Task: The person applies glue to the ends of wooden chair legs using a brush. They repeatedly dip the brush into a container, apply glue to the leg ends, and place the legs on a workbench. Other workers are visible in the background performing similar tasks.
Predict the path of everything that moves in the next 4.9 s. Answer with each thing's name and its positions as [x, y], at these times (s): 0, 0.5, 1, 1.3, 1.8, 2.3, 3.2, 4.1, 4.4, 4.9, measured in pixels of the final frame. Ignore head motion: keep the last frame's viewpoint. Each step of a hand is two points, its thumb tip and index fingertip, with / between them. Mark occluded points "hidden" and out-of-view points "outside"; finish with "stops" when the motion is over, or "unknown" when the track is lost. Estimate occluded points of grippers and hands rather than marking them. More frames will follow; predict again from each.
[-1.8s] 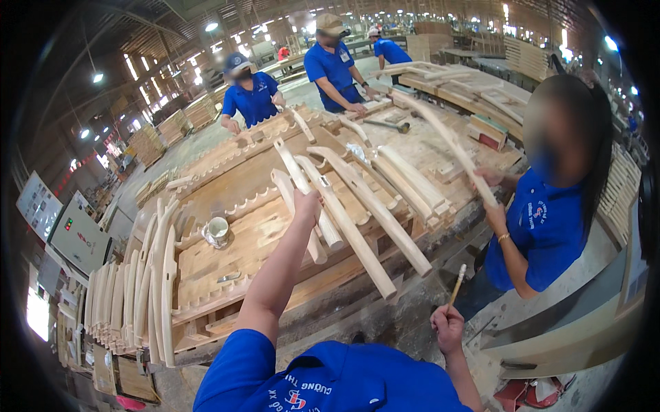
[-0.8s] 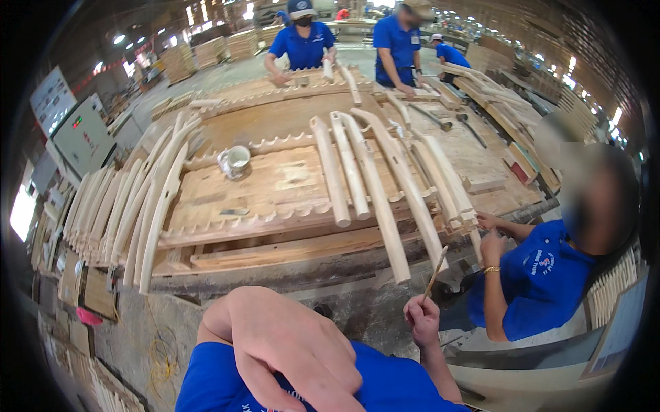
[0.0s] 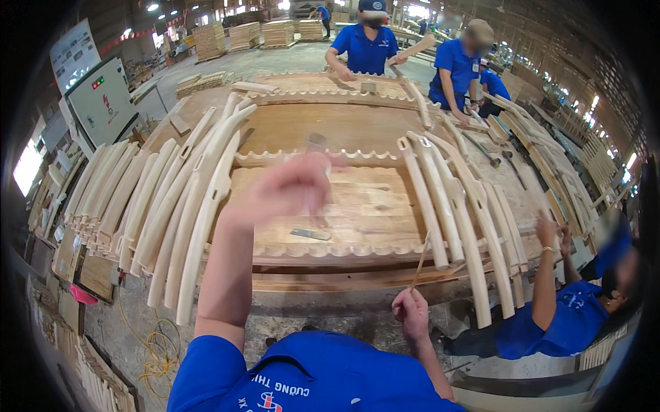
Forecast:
thin wooden glue brush: [420, 264] [371, 240] [330, 182] [324, 189] [328, 199] [331, 196] [333, 182] [332, 174] [333, 168] [341, 178]
short slotted wooden chair leg: hidden hidden hidden hidden hidden hidden hidden [123, 176] [139, 182] [219, 196]
left hand: [323, 192]/[335, 185] [312, 143]/[306, 139] [308, 151]/[305, 144] [304, 152]/[299, 146] [309, 152]/[305, 144] [304, 148]/[300, 144] [203, 137]/[201, 136] [112, 210]/[135, 198] [137, 243]/[152, 227] [199, 245]/[190, 212]
right hand: [405, 294]/[399, 303] [388, 267]/[384, 267] [351, 193]/[346, 190] [346, 194]/[341, 193] [346, 203]/[342, 203] [346, 207]/[344, 215] [345, 194]/[346, 193] [342, 188]/[340, 190] [342, 185]/[340, 188] [352, 199]/[348, 200]

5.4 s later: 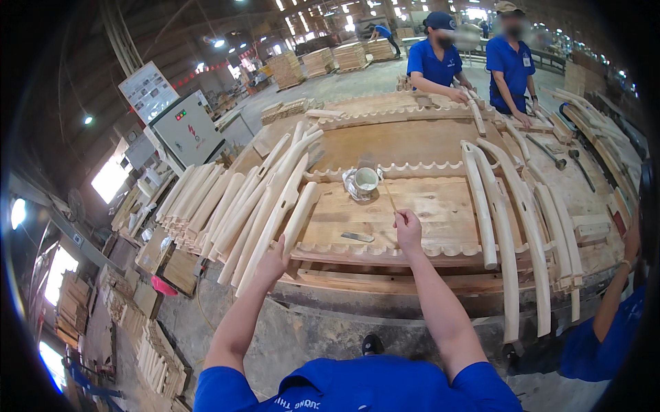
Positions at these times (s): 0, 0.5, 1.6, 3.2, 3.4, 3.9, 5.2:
thin wooden glue brush: [389, 194] [392, 199] [395, 194] [367, 217] [367, 213] stops
short slotted wooden chair leg: [297, 219] [286, 192] [321, 271] [350, 282] stops
left hand: [289, 256]/[280, 235] [279, 224]/[271, 206] [300, 305]/[322, 311] [336, 313]/[352, 330] [333, 311]/[350, 329] stops
right hand: [397, 215]/[395, 216] [400, 216]/[399, 217] [403, 217]/[400, 217] [383, 224]/[385, 222] [385, 218]/[385, 215] [386, 211]/[387, 211] [388, 214]/[390, 214]

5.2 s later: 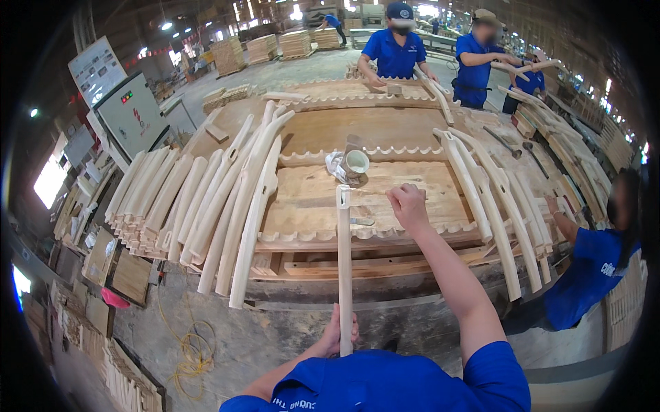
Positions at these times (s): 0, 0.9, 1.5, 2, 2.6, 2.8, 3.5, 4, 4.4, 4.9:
thin wooden glue brush: [369, 192] [344, 197] [349, 189] [351, 180] [375, 193] [368, 191] [368, 206] [369, 214] [444, 227] [545, 277]
short slotted wooden chair leg: [344, 268] [348, 270] [346, 270] [342, 267] [342, 270] [342, 270] [341, 270] [339, 266] [364, 223] [450, 187]
left hand: [332, 303]/[355, 320] [341, 306]/[357, 319] [339, 308]/[356, 324] [328, 306]/[348, 322] [331, 309]/[349, 323] [331, 308]/[349, 322] [331, 308]/[349, 322] [341, 321]/[342, 312] [365, 307]/[358, 276] [458, 212]/[449, 190]
right hand: [391, 196]/[392, 196] [353, 186]/[354, 183] [359, 179]/[363, 177] [360, 171]/[362, 167] [392, 197]/[395, 198] [388, 194]/[392, 196] [386, 208]/[392, 210] [392, 223]/[392, 229] [447, 253]/[447, 255] [537, 299]/[535, 301]

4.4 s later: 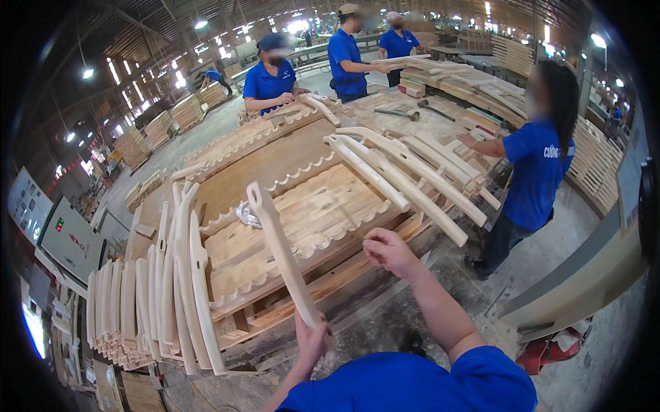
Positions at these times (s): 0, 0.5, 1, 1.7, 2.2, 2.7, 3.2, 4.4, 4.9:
thin wooden glue brush: [352, 222] [484, 208] [474, 198] [326, 213] [289, 193] [268, 195] [277, 205] [289, 216] [288, 205]
short slotted wooden chair leg: [283, 254] [350, 183] [354, 182] [351, 177] stops
left hand: [326, 324]/[306, 300] [370, 200]/[353, 186] [369, 200]/[346, 186] [234, 257]/[231, 249] [240, 207]/[239, 203] [259, 192]/[254, 189] [255, 196]/[249, 195] [254, 197]/[248, 190] [220, 212]/[216, 206]
right hand: [366, 243]/[368, 244] [488, 231]/[487, 233] [482, 216]/[480, 218] [359, 208]/[356, 205] [319, 187]/[313, 187] [284, 185]/[282, 187] [292, 197]/[289, 199] [305, 218]/[304, 221] [302, 207]/[303, 208]

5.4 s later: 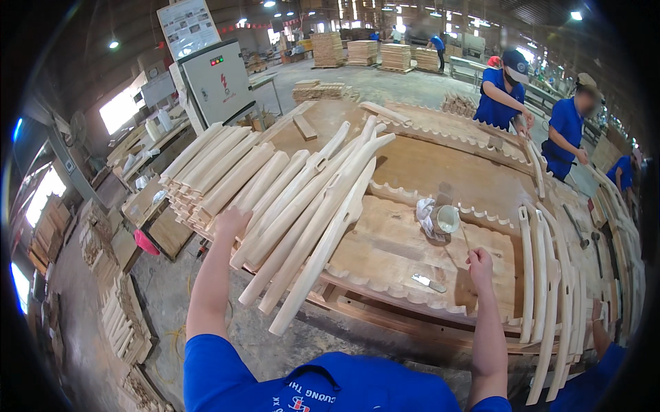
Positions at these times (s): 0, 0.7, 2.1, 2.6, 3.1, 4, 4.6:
thin wooden glue brush: [466, 240] [461, 237] [446, 236] [452, 241] [458, 234] [464, 237] [459, 254]
short slotted wooden chair leg: [253, 193] [247, 194] [369, 207] [381, 219] [408, 299] stops
left hand: [252, 213]/[237, 211] [236, 206]/[241, 222] [338, 259]/[344, 218] [355, 282]/[348, 245] [386, 349]/[395, 336] [393, 347]/[398, 339] [391, 348]/[398, 337]
right hand: [471, 252]/[470, 255] [464, 252]/[464, 253] [449, 249]/[450, 249] [454, 247]/[453, 247] [461, 248]/[461, 247] [483, 248]/[485, 246] [479, 265]/[481, 266]

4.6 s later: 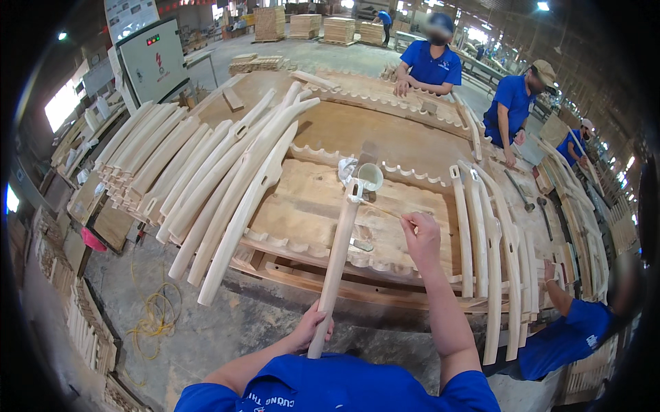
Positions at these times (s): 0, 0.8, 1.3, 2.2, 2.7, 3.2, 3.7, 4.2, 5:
thin wooden glue brush: [382, 210] [391, 194] [386, 190] [385, 208] [359, 176] [361, 176] [357, 180] [393, 187] [384, 193]
right hand: [404, 220]/[407, 221] [408, 204]/[412, 206] [405, 200]/[408, 202] [407, 215]/[411, 214] [381, 172]/[381, 171] [375, 167]/[379, 168] [370, 160]/[374, 161] [417, 191]/[424, 192] [402, 206]/[406, 208]

